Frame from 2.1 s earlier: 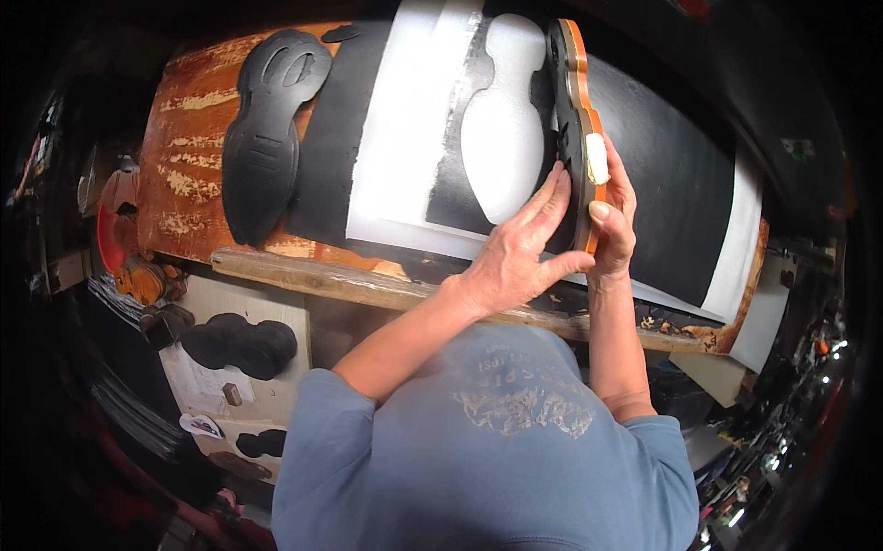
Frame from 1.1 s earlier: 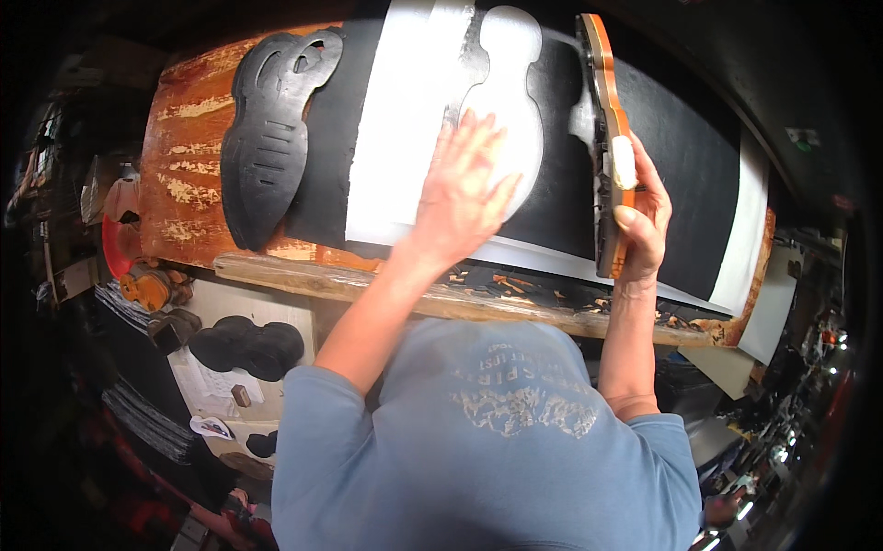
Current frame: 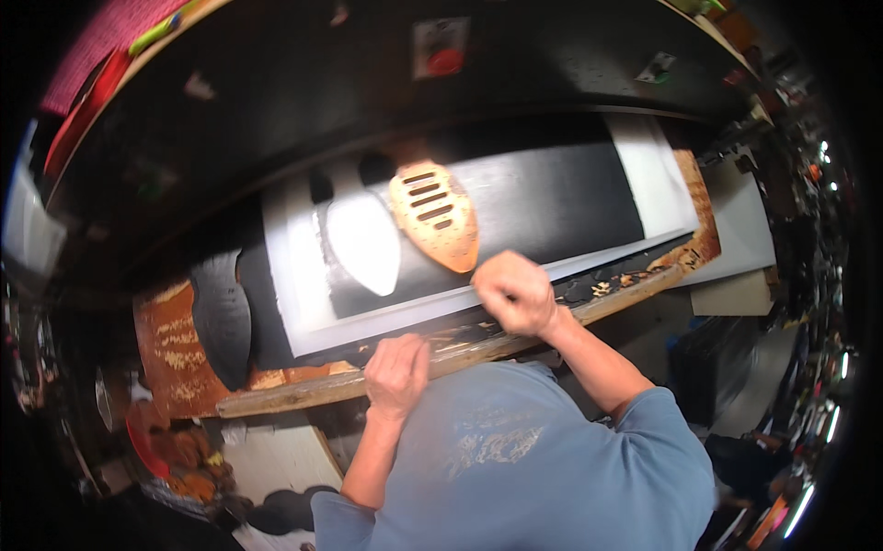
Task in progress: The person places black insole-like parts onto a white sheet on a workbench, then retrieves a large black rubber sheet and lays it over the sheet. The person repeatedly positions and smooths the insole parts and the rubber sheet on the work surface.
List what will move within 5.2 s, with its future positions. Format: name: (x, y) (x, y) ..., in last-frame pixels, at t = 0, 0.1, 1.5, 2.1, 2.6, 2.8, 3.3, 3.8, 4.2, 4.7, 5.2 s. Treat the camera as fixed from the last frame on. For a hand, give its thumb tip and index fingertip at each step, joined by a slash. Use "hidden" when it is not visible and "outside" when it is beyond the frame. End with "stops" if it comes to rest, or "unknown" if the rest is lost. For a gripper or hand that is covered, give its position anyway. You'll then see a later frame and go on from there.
orange sole-shaped cutting die: (430, 204) (430, 204) (430, 204) (430, 204) (415, 174) (432, 167) (476, 167) (474, 174) (477, 167) (480, 173) (553, 168)
black slotted rubber insole: hidden hidden hidden hidden hidden hidden (478, 173) (445, 224) (217, 276) (214, 301) (214, 301)
worn wooden sliding work table: (441, 282) (447, 285) (429, 262) (420, 275) (435, 302) stops
left hand: (417, 345)/(417, 345) (411, 343)/(411, 347) (387, 311)/(378, 326) (415, 327)/(407, 342) (397, 197)/(387, 172) (399, 198)/(390, 175) (535, 253)/(479, 193) (403, 243)/(410, 247) (217, 335)/(214, 334) (381, 228)/(380, 195) (475, 199)/(467, 155)
right hand: (488, 283)/(490, 283) (542, 222)/(542, 231) (607, 250)/(607, 248) (564, 234)/(564, 216) (435, 238)/(434, 174) (464, 212)/(458, 157) (513, 207)/(493, 168) (517, 211)/(492, 172) (500, 223)/(478, 173) (493, 228)/(471, 175) (553, 214)/(544, 171)

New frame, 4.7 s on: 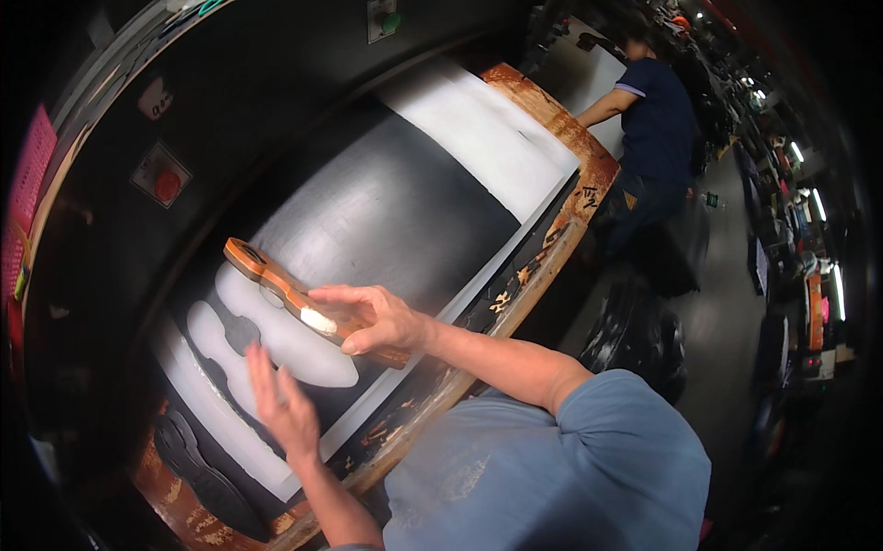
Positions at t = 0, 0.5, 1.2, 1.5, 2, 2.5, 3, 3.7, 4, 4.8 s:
orange sole-shaped cutting die: (306, 309) (370, 251) (352, 264) (323, 270) (328, 273) (355, 291) hidden hidden hidden (329, 280)
worn wooden sliding work table: (393, 317) (393, 317) (393, 317) (393, 317) (393, 317) (394, 345) (419, 308) (386, 285) (375, 322) (384, 360)
left hand: (277, 379)/(258, 353) (335, 301)/(302, 271) (365, 356)/(335, 329) (368, 351)/(337, 330) (365, 385)/(353, 371) (387, 419)/(387, 425) (354, 415)/(357, 432) (344, 411)/(345, 436) (356, 412)/(359, 433) (341, 360)/(333, 352)
right hand: (348, 349)/(311, 295) (395, 298)/(376, 241) (386, 315)/(363, 249) (362, 314)/(327, 266) (369, 322)/(346, 259) (395, 279)/(388, 238) (514, 171)/(513, 181) (487, 265)/(489, 270) (497, 266)/(505, 273) (363, 322)/(339, 257)

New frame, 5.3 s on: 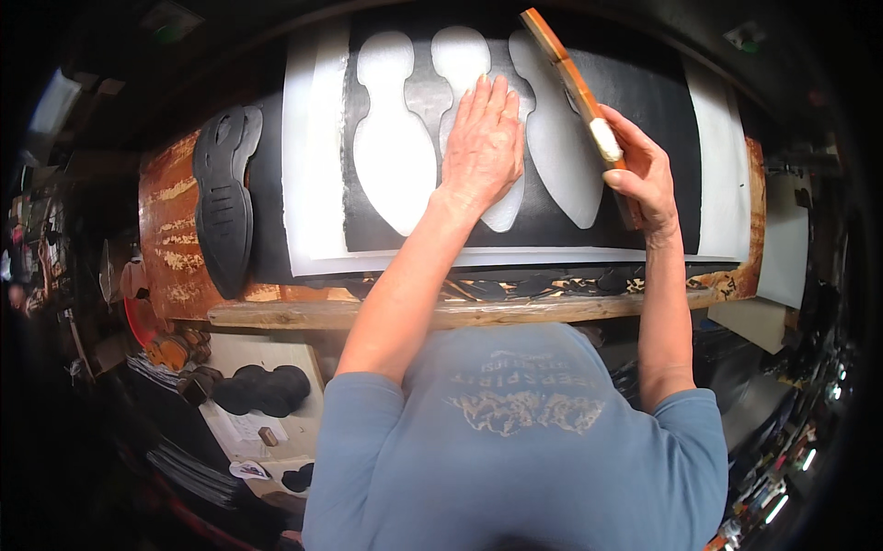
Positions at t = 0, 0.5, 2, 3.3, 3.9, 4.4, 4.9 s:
orange sole-shaped cutting die: (586, 113) (626, 143) (616, 140) (765, 225) (708, 190) (707, 203) (719, 192)
black slotted rubber insole: hidden (605, 147) (224, 198) stops
left hand: (517, 127)/(510, 94) (584, 188)/(554, 122) (335, 192)/(315, 168) (413, 158)/(414, 130) (416, 160)/(418, 134) (422, 160)/(425, 133) (469, 162)/(464, 129)
right hand: (603, 172)/(598, 108) (639, 188)/(625, 138) (635, 200)/(627, 146) (792, 264)/(774, 205) (696, 227)/(719, 207) (732, 229)/(736, 220) (702, 229)/(727, 196)

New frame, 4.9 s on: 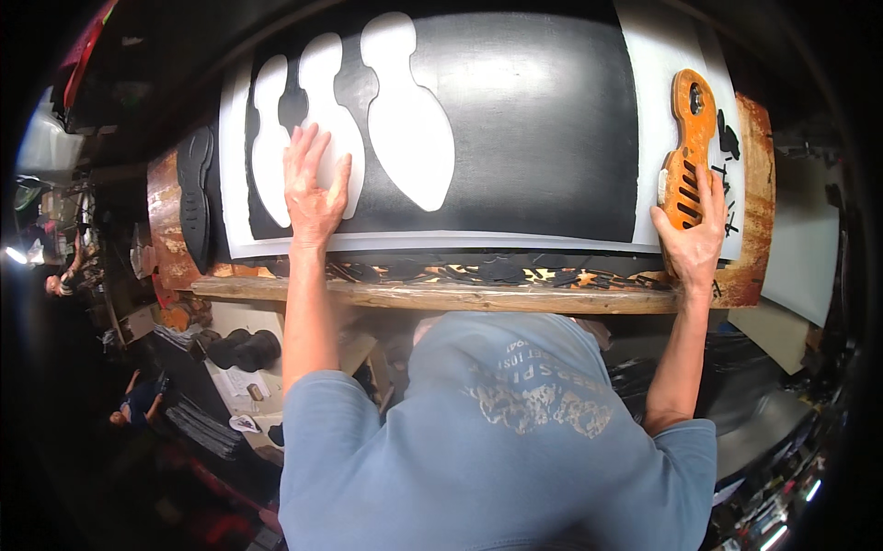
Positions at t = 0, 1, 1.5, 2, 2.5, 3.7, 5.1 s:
orange sole-shaped cutting die: (688, 163) (493, 86) (528, 114) (529, 138) (532, 178) stops
worn wooden sliding work table: (462, 207) (462, 207) (414, 155) (414, 153) (412, 132) (400, 141) (388, 150)
left hand: (344, 157)/(329, 130) (460, 163)/(445, 125) (451, 252)/(443, 255) (465, 254)/(449, 255) (476, 243)/(456, 241) (477, 233)/(461, 234) (475, 233)/(460, 235)
right hand: (661, 211)/(699, 167) (493, 163)/(512, 99) (584, 175)/(600, 147) (580, 169)/(596, 144) (554, 213)/(565, 215) stops

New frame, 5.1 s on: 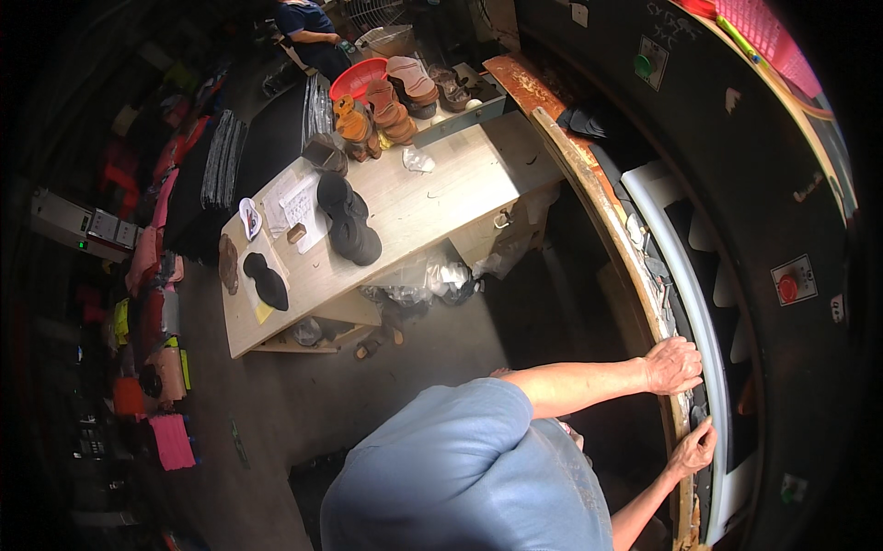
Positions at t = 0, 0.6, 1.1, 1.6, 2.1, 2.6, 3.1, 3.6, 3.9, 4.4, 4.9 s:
orange sole-shaped cutting die: (748, 399) (748, 399) (748, 399) (748, 399) (748, 399) (748, 399) (748, 399) (768, 349) (768, 344) (776, 343) (798, 350)
worn wooden sliding work table: (655, 275) (652, 306) (661, 360) (655, 349) (648, 321) (658, 286) (646, 262) (638, 250) (628, 257) stops
left hand: (695, 384)/(684, 375) (691, 392)/(687, 385) (690, 371)/(677, 367) (693, 371)/(678, 367) (689, 378)/(681, 373) (692, 383)/(682, 375) (686, 392)/(677, 383) (681, 401)/(674, 392) (738, 372)/(732, 365) (752, 361)/(765, 338) (751, 345)/(763, 333)
right hand: (708, 420)/(704, 425) (705, 422)/(697, 431) (728, 492)/(722, 489) (771, 511)/(766, 505) (706, 472)/(696, 476) (710, 473)/(706, 476) (751, 425)/(759, 423) (739, 374)/(771, 360) (735, 376)/(769, 361) (738, 376)/(766, 360) (775, 407)/(781, 379)

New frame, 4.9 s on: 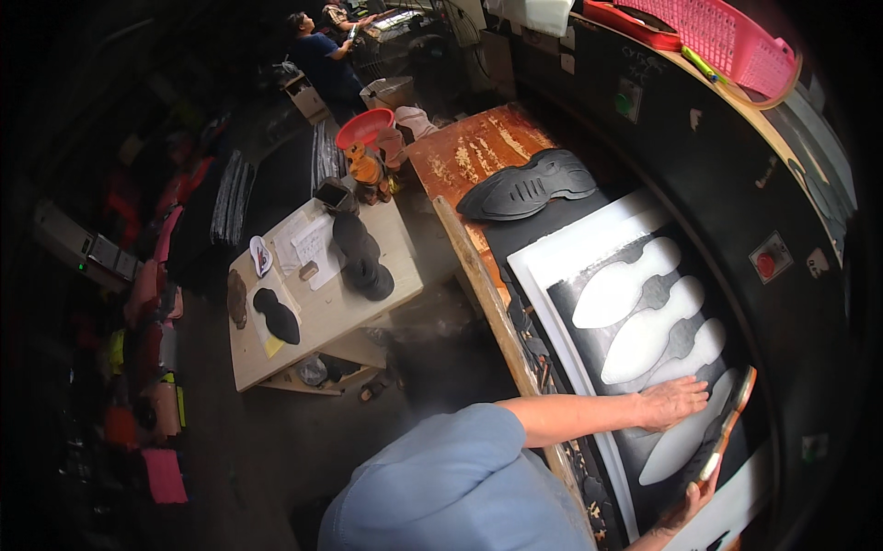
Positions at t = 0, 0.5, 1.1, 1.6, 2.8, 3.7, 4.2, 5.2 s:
orange sole-shaped cutting die: (727, 430) (711, 538) (696, 532) outside (700, 545) outside stops
black slotted rubber insole: (713, 434) (699, 529) (692, 525) (680, 421) (685, 430) (575, 219) (533, 186) (532, 190)
left hand: (683, 415)/(701, 402) (684, 424)/(702, 401) outside/(684, 538) (645, 399)/(649, 400) (648, 416)/(654, 411) (535, 214)/(534, 209) (533, 204)/(527, 188) (672, 461)/(691, 442)
right hand: (696, 486)/(717, 453) (688, 531)/(705, 509) (686, 536)/(700, 515) outside (668, 544)/outside (690, 467)/(694, 461) stops

